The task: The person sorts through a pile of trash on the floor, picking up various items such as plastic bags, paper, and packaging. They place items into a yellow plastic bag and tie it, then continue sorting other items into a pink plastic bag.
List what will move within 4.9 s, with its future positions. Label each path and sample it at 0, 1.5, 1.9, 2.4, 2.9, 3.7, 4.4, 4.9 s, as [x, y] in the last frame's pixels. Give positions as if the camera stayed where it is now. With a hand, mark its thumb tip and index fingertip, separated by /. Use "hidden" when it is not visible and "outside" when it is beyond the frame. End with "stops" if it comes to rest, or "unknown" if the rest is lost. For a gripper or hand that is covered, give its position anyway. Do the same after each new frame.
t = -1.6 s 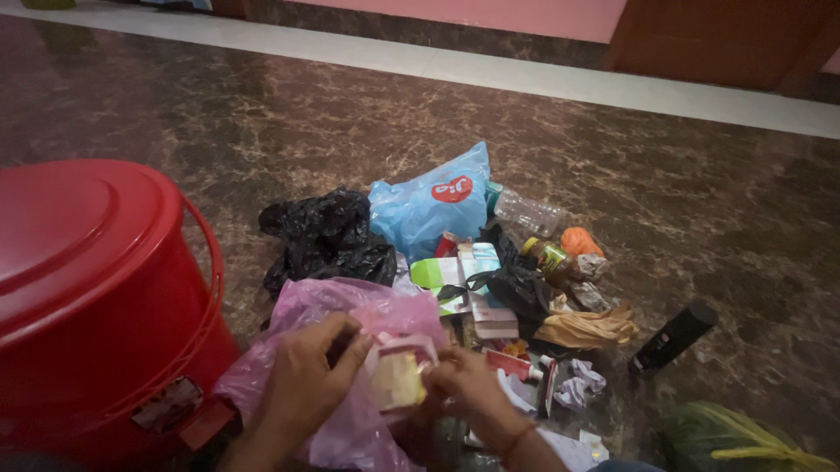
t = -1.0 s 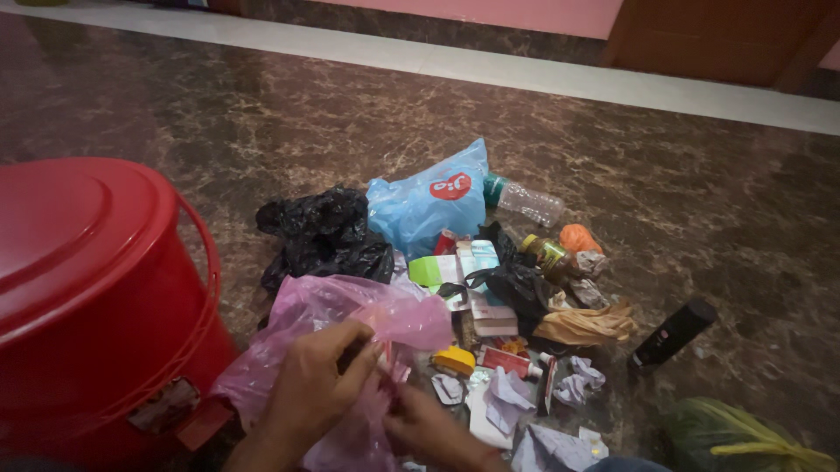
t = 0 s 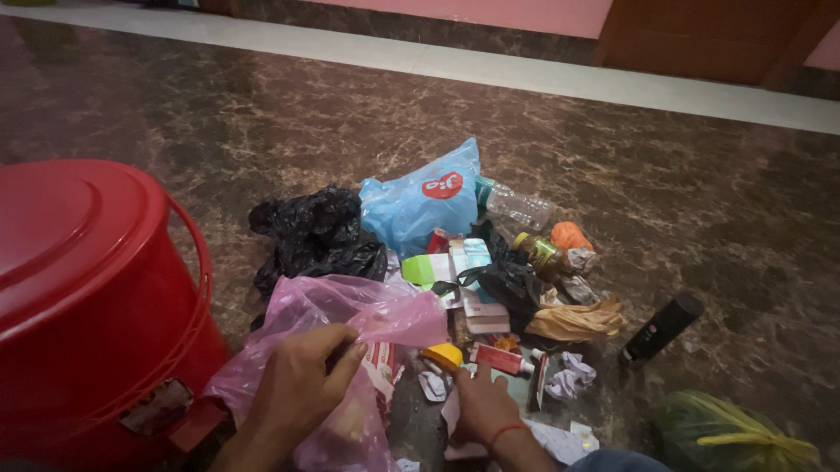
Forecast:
pink plastic bag: [328, 354] [331, 355] [331, 355] [334, 353] [332, 355] [335, 347] [348, 342] [332, 343]
white paper piece: [458, 417] [473, 424] [467, 414] [462, 391] [403, 373] hidden hidden hidden
left hand: [360, 349]/[352, 339] [366, 353]/[360, 342] [364, 352]/[358, 341] [368, 350]/[362, 344] [372, 353]/[368, 346] [381, 353]/[380, 342] [362, 332]/[361, 319] [410, 372]/[408, 357]
right hand: [458, 439]/[459, 380] [453, 396]/[460, 371] [465, 405]/[466, 372] [459, 361]/[455, 342] [412, 359]/[414, 338] [379, 429]/[380, 398] [387, 385]/[396, 359] [346, 380]/[339, 360]

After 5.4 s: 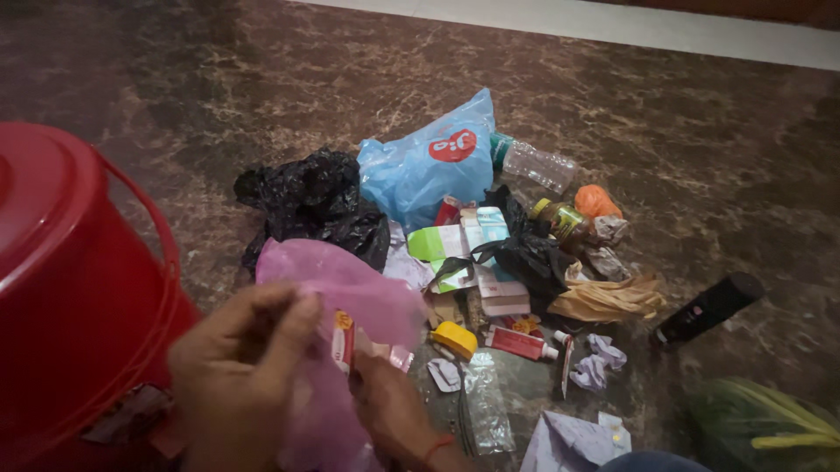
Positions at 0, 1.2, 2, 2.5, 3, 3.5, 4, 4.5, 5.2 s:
pink plastic bag: [328, 334] [315, 319] [352, 338] [344, 332] [361, 337] [375, 343] stops
yellow tape measure: [454, 340] [454, 340] [454, 340] [454, 340] [454, 340] hidden hidden hidden [491, 276]
left hand: [305, 302]/[313, 295] [384, 381]/[335, 301] [326, 366]/[305, 303] [394, 367]/[333, 258] [273, 315]/[272, 259] [268, 323]/[262, 247] [301, 309]/[275, 251] [298, 310]/[285, 257] [293, 318]/[315, 269]
right hand: [349, 376]/[353, 368] [382, 346]/[368, 333] [449, 300]/[440, 292] [418, 313]/[406, 298] [464, 294]/[452, 274] [445, 364]/[455, 338] [426, 367]/[442, 358] [463, 342]/[468, 334] [526, 280]/[515, 255]

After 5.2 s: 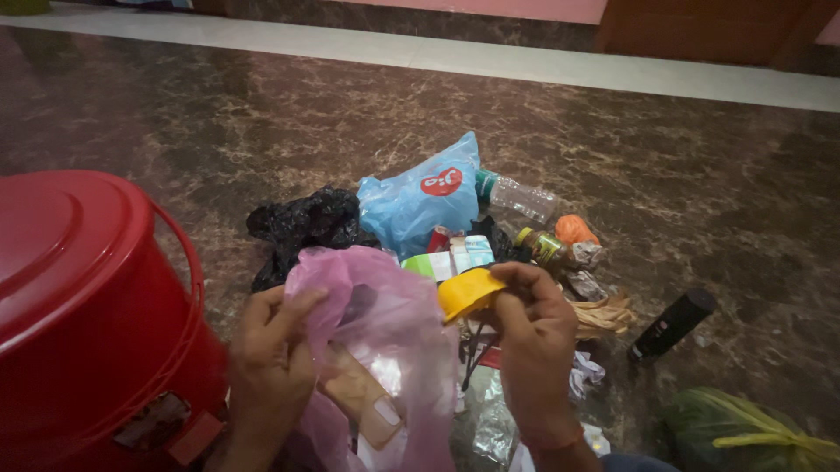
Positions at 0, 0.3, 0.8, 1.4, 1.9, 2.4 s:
yellow tape measure: [470, 292] [369, 375] [374, 359] stops
small black plastic bag: [511, 283] [511, 283] [511, 283] [503, 286] [504, 288] [403, 324]
left hand: [299, 333]/[318, 290] [305, 338]/[315, 299] [311, 331]/[312, 281] [335, 336]/[339, 291] [334, 341]/[339, 294] [347, 338]/[335, 303]
right hand: [499, 295]/[489, 273] [397, 357]/[388, 344] [476, 313]/[467, 300] [495, 336]/[502, 298] [531, 279]/[526, 284] [446, 312]/[431, 308]

